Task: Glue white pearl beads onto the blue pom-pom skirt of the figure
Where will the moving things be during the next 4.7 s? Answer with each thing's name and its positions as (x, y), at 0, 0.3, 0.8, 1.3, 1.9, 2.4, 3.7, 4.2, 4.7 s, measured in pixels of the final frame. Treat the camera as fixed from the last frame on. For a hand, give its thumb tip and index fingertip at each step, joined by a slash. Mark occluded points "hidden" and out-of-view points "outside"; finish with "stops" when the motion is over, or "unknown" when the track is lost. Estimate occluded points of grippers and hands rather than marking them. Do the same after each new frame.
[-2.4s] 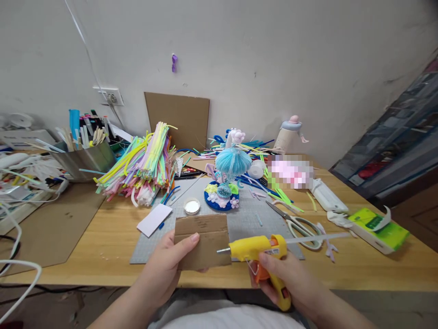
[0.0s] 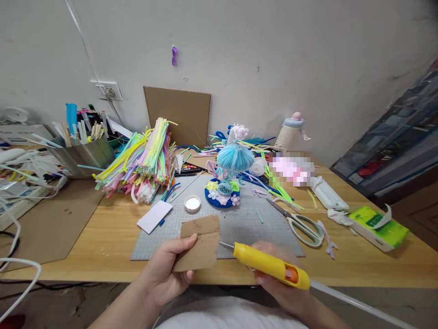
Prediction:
yellow hot glue gun: (270, 266) (280, 276) (251, 281) (262, 243) (251, 252) (249, 249) (324, 215) (316, 207) (309, 201)
small brown cardboard piece: (198, 243) (197, 239) (191, 229) (187, 223) (194, 250) (194, 231) (94, 214) (78, 214) (78, 214)
left hand: (198, 236)/(202, 236) (195, 234)/(199, 232) (189, 226)/(190, 221) (186, 220)/(186, 212) (192, 245)/(200, 246) (192, 225)/(196, 216) (96, 216)/(85, 211) (72, 212)/(64, 203) (193, 210)/(186, 190)
right hand: (248, 277)/(251, 278) (258, 289)/(257, 266) (255, 284)/(243, 262) (259, 240)/(249, 264) (244, 242)/(250, 292) (246, 238)/(246, 278) (319, 209)/(308, 211) unknown

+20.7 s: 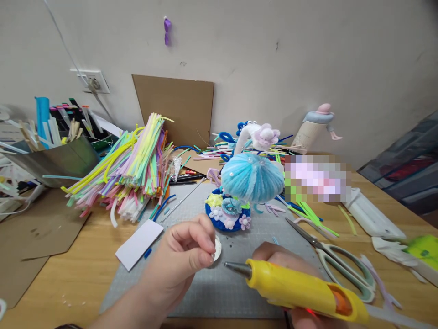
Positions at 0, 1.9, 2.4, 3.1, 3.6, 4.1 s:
yellow hot glue gun: hidden (296, 289) (299, 284) (392, 238) (348, 209) (347, 215)
white pearl bead: (213, 258) (221, 268) (220, 263) (223, 188) (226, 189) (227, 190)
left hand: (216, 256)/(210, 255) (220, 269)/(213, 265) (220, 265)/(213, 263) (225, 192)/(220, 191) (228, 195)/(225, 193) (229, 197)/(224, 195)

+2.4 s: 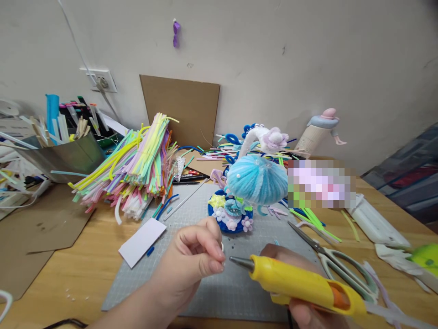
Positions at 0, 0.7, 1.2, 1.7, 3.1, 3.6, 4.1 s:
yellow hot glue gun: (305, 285) (400, 242) (355, 213) (355, 219) (348, 217) (386, 292) hidden
white pearl bead: (224, 263) (228, 189) stops
left hand: (227, 263)/(220, 261) (233, 193)/(228, 192) (235, 196)/(233, 194) (236, 197)/(232, 195) (227, 199)/(224, 193) (207, 238)/(212, 239) (215, 240)/(217, 241)
right hand: outside/(270, 299) outside/(335, 226) (410, 211)/(302, 204) (414, 223)/(301, 208) (400, 224)/(297, 208) outside/(317, 271) unknown

